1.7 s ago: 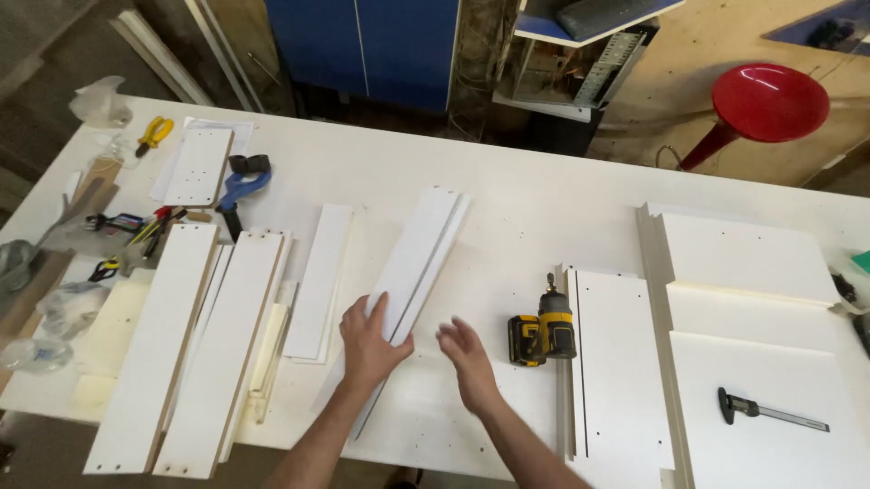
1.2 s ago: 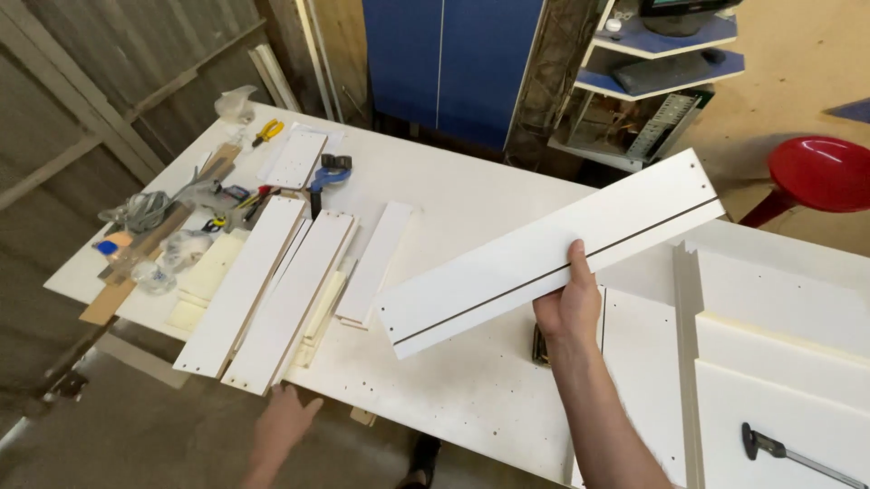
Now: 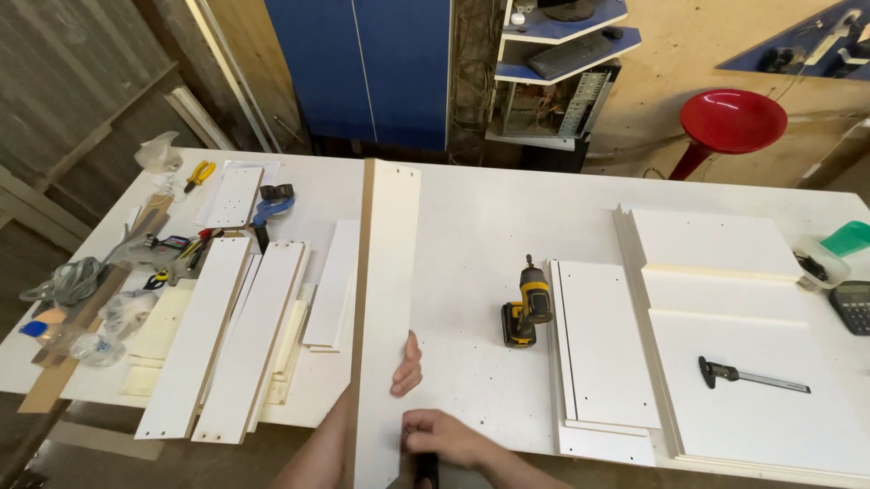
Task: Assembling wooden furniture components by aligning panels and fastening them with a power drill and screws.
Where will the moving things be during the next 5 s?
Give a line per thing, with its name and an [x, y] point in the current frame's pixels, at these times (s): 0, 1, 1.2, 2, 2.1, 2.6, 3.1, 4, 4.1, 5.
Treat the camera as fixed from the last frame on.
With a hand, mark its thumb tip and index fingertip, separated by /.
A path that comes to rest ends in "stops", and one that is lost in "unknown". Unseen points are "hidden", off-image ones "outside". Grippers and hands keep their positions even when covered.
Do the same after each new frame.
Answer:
yellow and black cordless drill: [527, 306] [527, 306] [530, 309] [482, 329] [474, 333] [475, 337] [475, 337] [475, 339] [474, 340] [489, 340]
long narrow white grooved panel: [385, 326] [446, 271] [444, 265] [442, 255] stops
left hand: [374, 334]/[414, 355] [427, 296]/[423, 302] [425, 292]/[423, 296] [424, 337]/[430, 297] [432, 332]/[451, 290] [434, 330]/[447, 306] [434, 329]/[445, 311] [431, 330]/[443, 315] [431, 331]/[443, 315] [449, 333]/[460, 316]
right hand: [407, 424]/[395, 423] [503, 336]/[521, 338] [508, 315]/[531, 309] [461, 330]/[473, 332] [451, 334]/[465, 336] [444, 334]/[460, 342] [447, 334]/[458, 344] [443, 336]/[456, 343] [444, 336]/[456, 342] [459, 339]/[473, 347]

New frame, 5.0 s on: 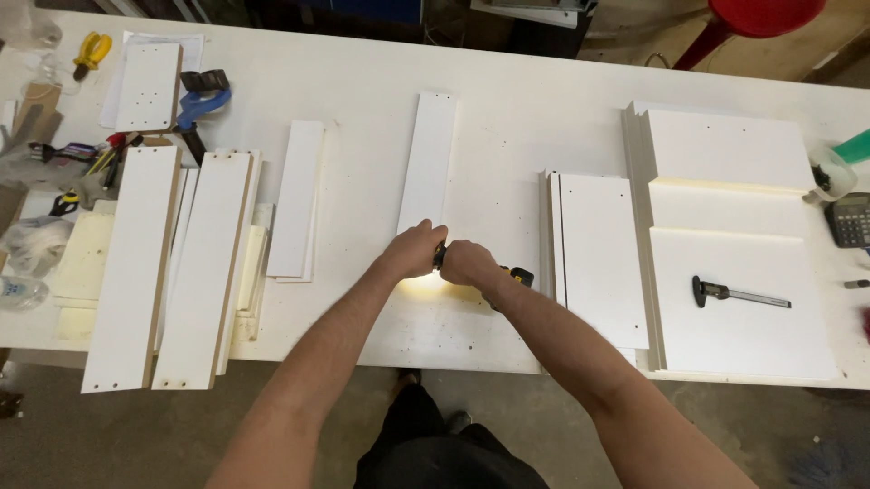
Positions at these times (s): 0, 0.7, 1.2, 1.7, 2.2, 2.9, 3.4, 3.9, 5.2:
yellow and black cordless drill: [473, 266] [472, 273] [508, 306] [481, 184] [461, 180] [466, 184] [468, 186] [467, 181] [476, 190]
long narrow white grooved panel: [427, 181] [427, 181] [425, 178] [381, 260] [378, 275] stops
left hand: [432, 266]/[444, 246] [427, 267]/[441, 244] [444, 238]/[414, 212] [385, 308]/[366, 275] [420, 162]/[441, 130] [422, 168]/[438, 154] [426, 164]/[434, 157] [426, 163]/[431, 157] [438, 171]/[444, 162]
right hand: [441, 268]/[456, 275] [438, 268]/[451, 273] [493, 292]/[496, 303] [462, 185]/[471, 190] [438, 181]/[446, 189] [443, 180]/[450, 191] [440, 182]/[450, 191] [438, 180]/[449, 189] [450, 186]/[459, 196]

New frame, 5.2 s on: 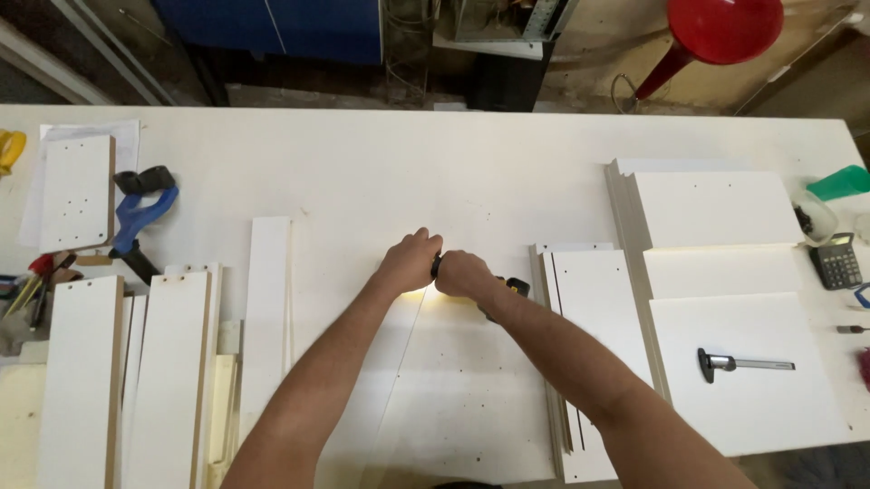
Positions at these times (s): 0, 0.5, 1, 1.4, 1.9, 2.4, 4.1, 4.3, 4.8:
yellow and black cordless drill: [470, 280] [473, 278] [517, 306] [520, 312] stops
long narrow white grooved panel: [372, 383] [372, 383] [366, 364] [352, 376] outside [462, 467] [160, 389] stops
wide white grooved panel: [595, 323] [595, 323] [595, 323] [595, 323] [595, 323] [595, 323] [583, 335] [588, 339] [611, 380]
left hand: [428, 267]/[434, 256] [431, 266]/[438, 252] [396, 400]/[332, 366] [369, 424]/[317, 398] outside outside [304, 445]/[274, 418] [338, 468]/[316, 439] outside/[459, 472]
right hand: [441, 273]/[450, 279] [442, 274]/[451, 278] [502, 308]/[516, 297] [509, 351]/[517, 339] [456, 445]/[428, 421] outside/[498, 467] [614, 414]/[659, 403] [629, 413]/[657, 420] [659, 467]/[661, 449]

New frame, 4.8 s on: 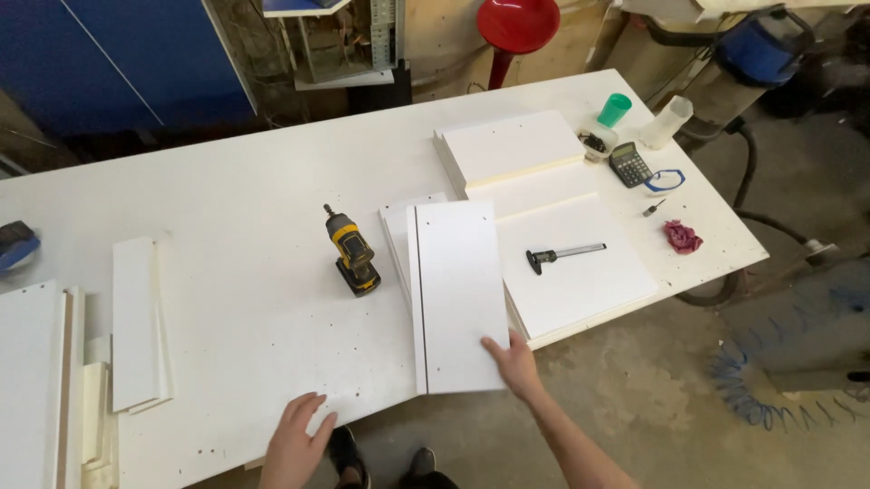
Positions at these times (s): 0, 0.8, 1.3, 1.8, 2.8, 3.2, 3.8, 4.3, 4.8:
yellow and black cordless drill: [352, 254] [352, 254] [333, 240] [275, 240] [285, 238] [280, 231] [322, 225] [332, 231] [324, 230]
wide white grooved panel: [457, 296] [259, 339] [270, 312] stops
left hand: [331, 415]/[324, 398] [215, 351]/[210, 372] [232, 318]/[230, 339] [216, 247]/[224, 202] [229, 237]/[239, 225] [232, 245]/[239, 226] [272, 223]/[290, 209] [283, 224]/[299, 210] [273, 220]/[287, 207]
right hand: [483, 338]/[496, 331] [352, 307]/[375, 282] [313, 242]/[333, 236] [248, 247]/[263, 249] [251, 246]/[270, 249] [247, 246]/[267, 249] [295, 232]/[307, 236] [307, 232]/[317, 238] [300, 231]/[307, 238]

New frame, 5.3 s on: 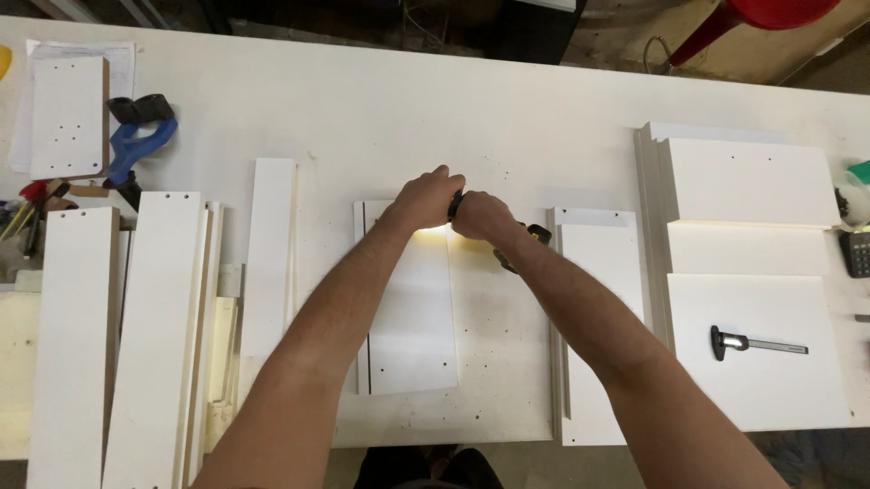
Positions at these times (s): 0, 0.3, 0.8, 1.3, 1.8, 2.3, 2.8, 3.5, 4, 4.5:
yellow and black cordless drill: [489, 227] [489, 222] [492, 220] [462, 320] [435, 370] [433, 368] [431, 363] [505, 374] stops
left hand: [441, 215]/[462, 195] [446, 214]/[459, 196] [443, 212]/[456, 193] [398, 333]/[416, 309] [377, 397]/[389, 368] [376, 399]/[386, 377] [377, 394]/[384, 369] [452, 387]/[462, 363] stops
right hand: [454, 223]/[467, 229] [456, 222]/[467, 228] [454, 218]/[465, 224] [426, 331]/[437, 334] [402, 384]/[412, 378] [402, 385]/[412, 380] [398, 384]/[410, 378] [471, 382]/[479, 379] [469, 376]/[479, 375] [472, 383]/[480, 379]

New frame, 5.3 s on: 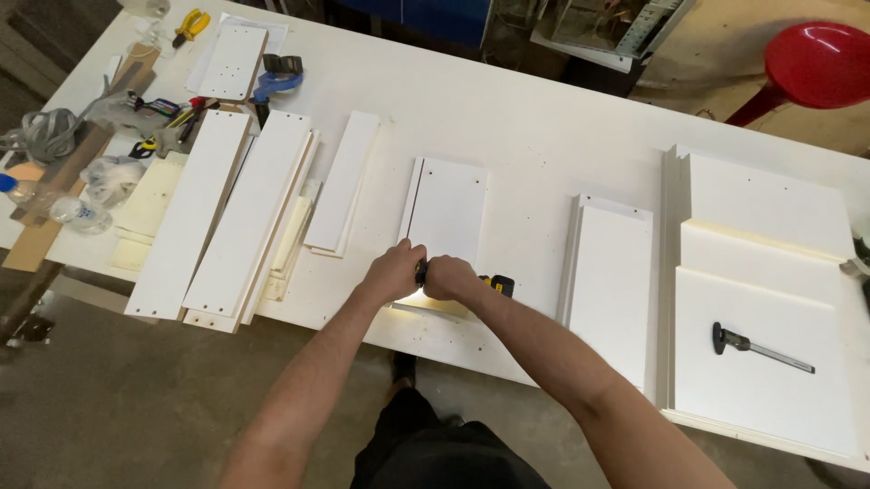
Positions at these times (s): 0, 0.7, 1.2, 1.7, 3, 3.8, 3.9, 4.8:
yellow and black cordless drill: [458, 280] [458, 277] [514, 303] [513, 307] [556, 258] stops
wide white grooved panel: [440, 234] [440, 234] [440, 234] [440, 234] [428, 218] [402, 173] [400, 171] [454, 171]
plain white panel: [609, 292] [609, 292] [609, 292] [609, 292] [609, 292] [605, 296] [607, 297] [622, 258]
left hand: [411, 281]/[422, 266] [416, 278]/[424, 262] [469, 291]/[484, 276] [471, 296]/[483, 280] [436, 297]/[437, 255] [405, 244]/[402, 215] [403, 243]/[399, 218] [503, 301]/[518, 300]
right hand: [430, 286]/[437, 288] [429, 282]/[437, 284] [484, 300]/[490, 303] [483, 302]/[490, 307] [539, 248]/[553, 251] [623, 329]/[648, 353] [629, 330]/[651, 357] [644, 300]/[605, 297]

